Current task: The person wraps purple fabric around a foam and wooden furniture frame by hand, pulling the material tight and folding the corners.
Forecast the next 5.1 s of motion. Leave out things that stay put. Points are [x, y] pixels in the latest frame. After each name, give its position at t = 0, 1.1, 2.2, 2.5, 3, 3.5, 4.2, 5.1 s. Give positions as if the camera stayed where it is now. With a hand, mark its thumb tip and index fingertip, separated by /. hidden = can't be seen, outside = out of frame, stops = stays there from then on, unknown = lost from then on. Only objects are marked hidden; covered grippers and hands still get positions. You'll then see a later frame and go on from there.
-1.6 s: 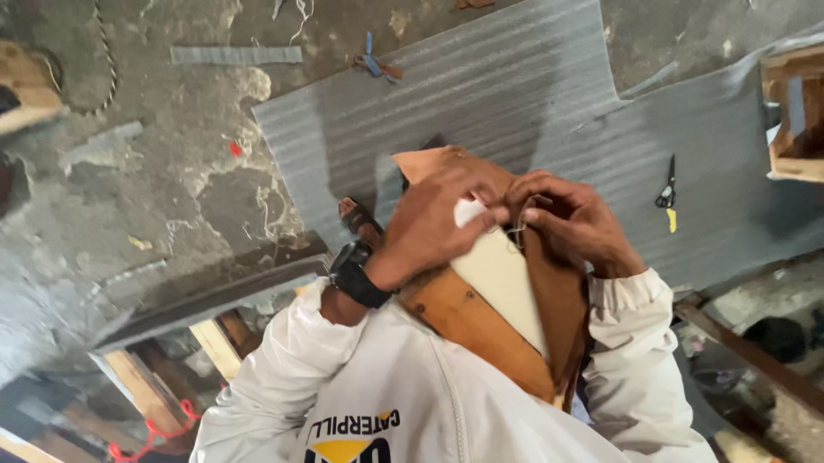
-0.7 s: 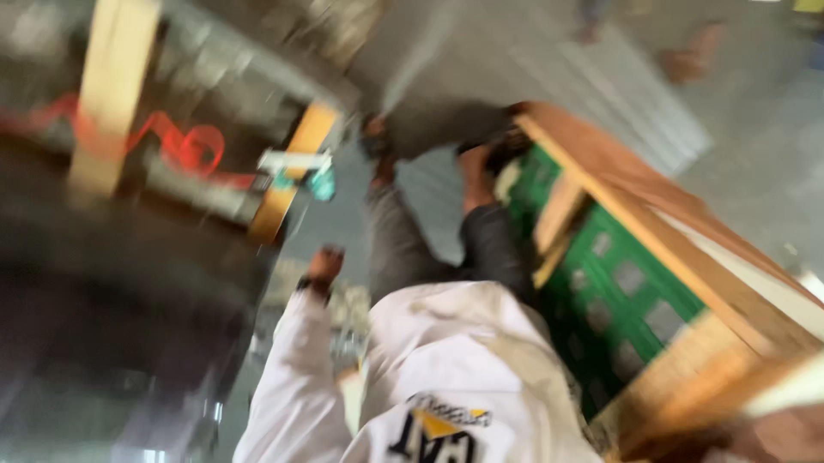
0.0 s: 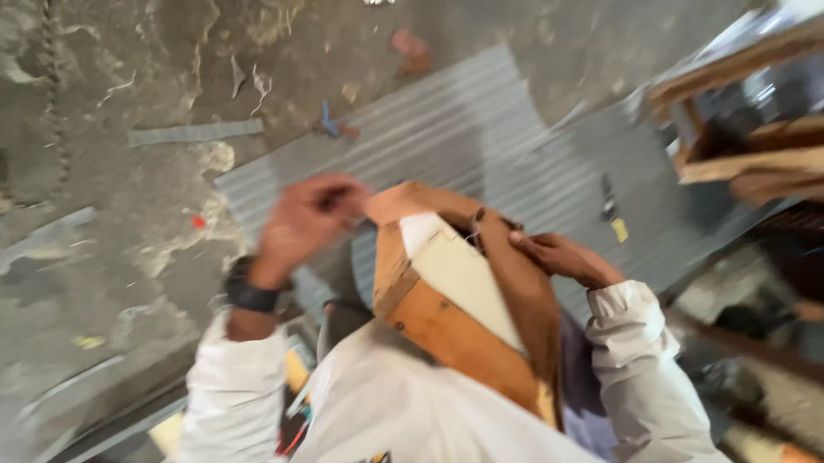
purple fabric cover with brown backing: [518, 270] [507, 254] [552, 262] [553, 243] [557, 252] [545, 234] [538, 238] [519, 272]
foam-padded wooden furniture frame: [463, 309] [494, 307] [498, 302] [499, 298] [468, 284] [464, 270] [460, 279] [467, 309]
left hand: [360, 200]/[365, 193] [463, 234]/[451, 240] [478, 231]/[482, 232] [480, 233]/[476, 221] [448, 254]/[462, 233] [450, 242]/[472, 221] [448, 251]/[468, 234] [479, 232]/[474, 226]
right hand: [518, 234]/[521, 245] [496, 238]/[492, 243] [493, 238]/[500, 228] [499, 231]/[503, 222] [478, 264]/[474, 239] [489, 254]/[487, 223] [485, 260]/[487, 234] [487, 242]/[493, 243]

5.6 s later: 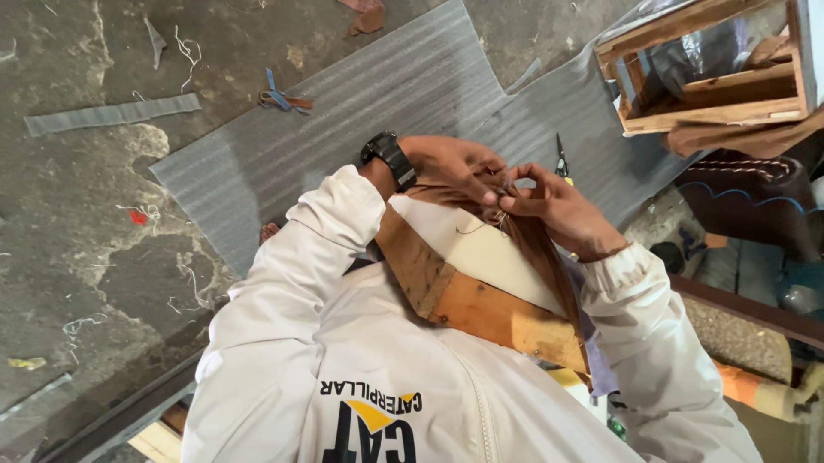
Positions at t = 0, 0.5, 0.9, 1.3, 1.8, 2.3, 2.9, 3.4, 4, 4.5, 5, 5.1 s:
purple fabric cover with brown backing: [530, 238] [521, 242] [522, 240] [520, 240] [511, 229] [502, 191] [540, 170] [565, 194] [571, 209] [579, 188] [563, 187] [564, 187]
foam-padded wooden furniture frame: [476, 283] [469, 292] [468, 291] [463, 288] [463, 285] [459, 267] [469, 235] [472, 237] [474, 261] [492, 236] [483, 240] [483, 242]
left hand: [491, 204]/[499, 198] [474, 218]/[497, 203] [484, 214]/[497, 201] [485, 219]/[495, 207] [474, 231]/[484, 215] [467, 212]/[477, 194] [459, 201]/[469, 181] [455, 184]/[474, 172] [444, 210]/[430, 191] [503, 220]/[479, 151] [479, 212]/[444, 172] [480, 214]/[456, 179]
right hand: [501, 207]/[503, 181] [498, 225]/[500, 188] [494, 227]/[495, 183] [483, 224]/[491, 186] [489, 230]/[498, 190] [485, 224]/[484, 208] [487, 213]/[491, 190] [485, 196]/[497, 171] [493, 216]/[496, 193] [505, 233]/[500, 218] [506, 240]/[499, 226] [509, 245]/[501, 228]

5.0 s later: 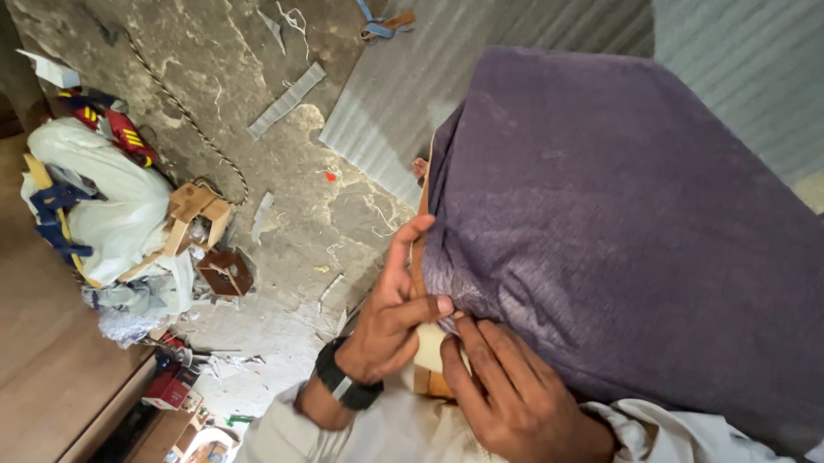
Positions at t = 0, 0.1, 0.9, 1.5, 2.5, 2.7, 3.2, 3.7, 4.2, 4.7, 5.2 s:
purple fabric cover with brown backing: [612, 238] [611, 241] [539, 305] [497, 325] [482, 289] [472, 289] [450, 298] [446, 293] [451, 301] [470, 301] [457, 305]
foam-padded wooden furniture frame: [431, 360] [430, 364] [440, 380] [429, 376] [405, 373] [405, 374] [423, 374] [425, 382] [453, 395] [441, 381] [423, 384]
left hand: [445, 305]/[425, 224] [442, 311]/[441, 231] [429, 298]/[445, 234] [432, 297]/[442, 272] [405, 318]/[405, 304] [407, 322]/[410, 311] [408, 316]/[414, 297] [400, 322]/[403, 312] [421, 306]/[421, 301] [418, 301]/[413, 301] [413, 312]/[410, 308]
right hand: [463, 363]/[457, 340] [464, 371]/[459, 342] [477, 304]/[460, 289] [461, 311]/[442, 302] [429, 336]/[417, 325] [434, 336]/[419, 324] [472, 362]/[442, 327] [435, 352]/[441, 350] [482, 290]/[468, 265] [468, 270]/[467, 263] [460, 300]/[444, 286]

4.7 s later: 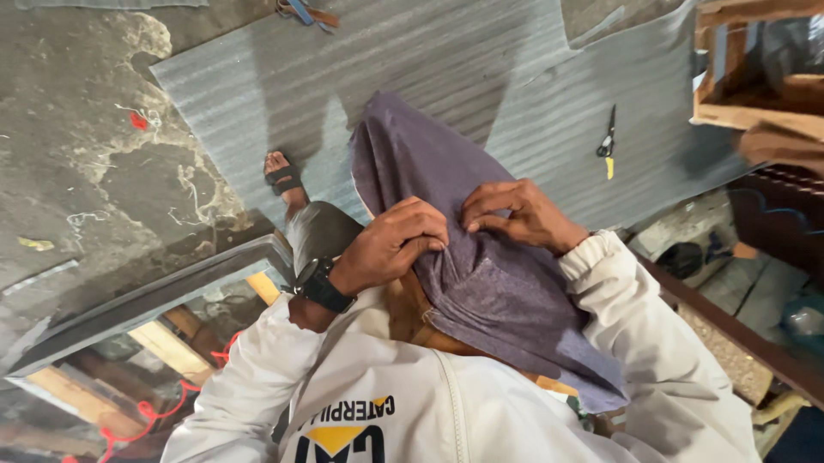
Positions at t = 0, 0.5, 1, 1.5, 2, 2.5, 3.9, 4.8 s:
purple fabric cover with brown backing: [483, 251] [491, 245] [495, 251] [509, 249] [547, 213] [579, 228] [597, 230] [562, 215]
foam-padded wooden furniture frame: [431, 328] [437, 321] [463, 323] [487, 332] [516, 314] [500, 301] [491, 292] [486, 311]
left hand: [439, 242]/[440, 239] [439, 249]/[444, 242] [465, 307]/[467, 281] [498, 285]/[473, 276] [493, 317]/[468, 275] [484, 282]/[502, 256] [476, 273]/[498, 244] [456, 287]/[468, 250]
right hand: [471, 228]/[468, 223] [487, 244]/[473, 230] [482, 228]/[483, 224] [476, 229]/[476, 225] [521, 232]/[521, 218] [519, 272]/[521, 243] [508, 269]/[517, 234] [485, 266]/[505, 206]

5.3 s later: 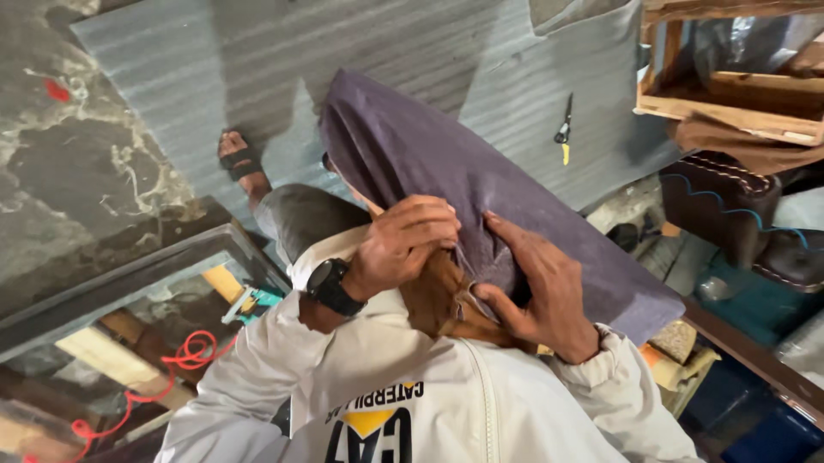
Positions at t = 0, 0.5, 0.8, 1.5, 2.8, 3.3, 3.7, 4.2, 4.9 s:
purple fabric cover with brown backing: [496, 206] [475, 199] [480, 192] [521, 220] [578, 265] [631, 221] [725, 132] [709, 114] [647, 154]
foam-padded wooden furniture frame: [451, 315] [435, 314] [452, 315] [472, 308] [472, 326] [588, 262] [667, 207] [738, 212] [691, 234]
left hand: [445, 238]/[451, 234] [452, 265]/[456, 261] [463, 287]/[470, 269] [454, 277]/[468, 252] [442, 309]/[454, 297] [465, 234]/[479, 216] [503, 124]/[522, 93] [501, 183]/[505, 171] [478, 216]/[474, 218]
right hand: [473, 290]/[493, 221] [476, 299]/[501, 236] [479, 284]/[508, 219] [499, 310]/[503, 267] [494, 329]/[493, 305] [505, 254]/[471, 237] [595, 113]/[574, 40] [587, 85]/[550, 25] [519, 177]/[485, 144]

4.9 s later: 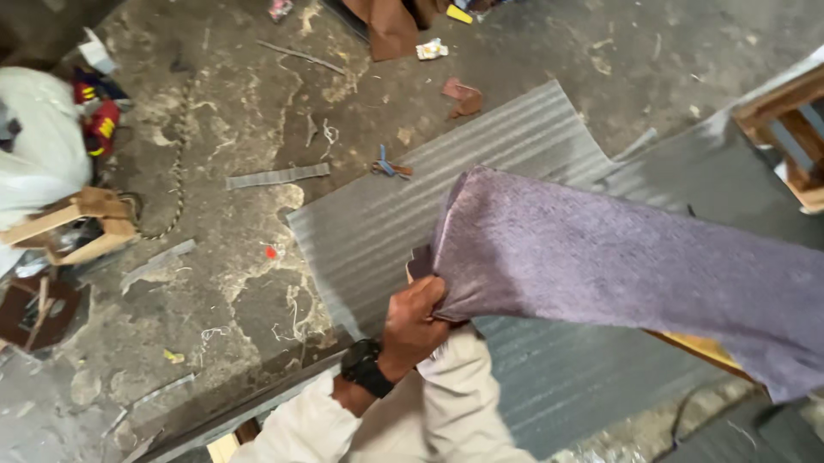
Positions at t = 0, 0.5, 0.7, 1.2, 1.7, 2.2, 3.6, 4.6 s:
purple fabric cover with brown backing: [618, 264] [585, 364] [584, 373] [574, 401] [561, 388] [518, 376] [460, 320] [424, 404]
foam-padded wooden furniture frame: [695, 347] [584, 371] [583, 379] [566, 412] [556, 399] [518, 382] [464, 334] [430, 416]
left hand: [447, 304]/[437, 302] [417, 415]/[425, 400] [379, 426]/[391, 421] [535, 364]/[562, 355] [466, 343]/[492, 340] [430, 318]/[409, 326] [435, 373]/[445, 370] [405, 439]/[391, 422]
right hand: [513, 287]/[492, 263] [436, 424]/[448, 405] [434, 434]/[441, 423] [440, 456]/[443, 448] outside [495, 353]/[486, 322] [430, 370]/[413, 360] [386, 321]/[398, 351]

